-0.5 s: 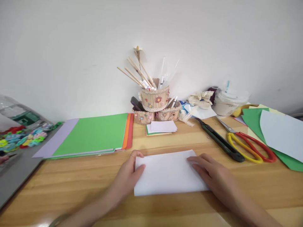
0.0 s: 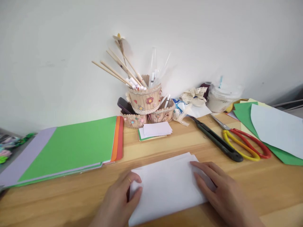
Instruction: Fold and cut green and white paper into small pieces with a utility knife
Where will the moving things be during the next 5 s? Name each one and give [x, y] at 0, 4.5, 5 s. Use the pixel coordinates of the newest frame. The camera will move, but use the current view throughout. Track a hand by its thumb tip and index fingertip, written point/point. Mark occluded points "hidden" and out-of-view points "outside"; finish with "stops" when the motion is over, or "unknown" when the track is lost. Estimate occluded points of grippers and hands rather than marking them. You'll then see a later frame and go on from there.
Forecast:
right hand: [197, 172]/[189, 165] [199, 182]/[191, 166] [204, 184]/[189, 166]

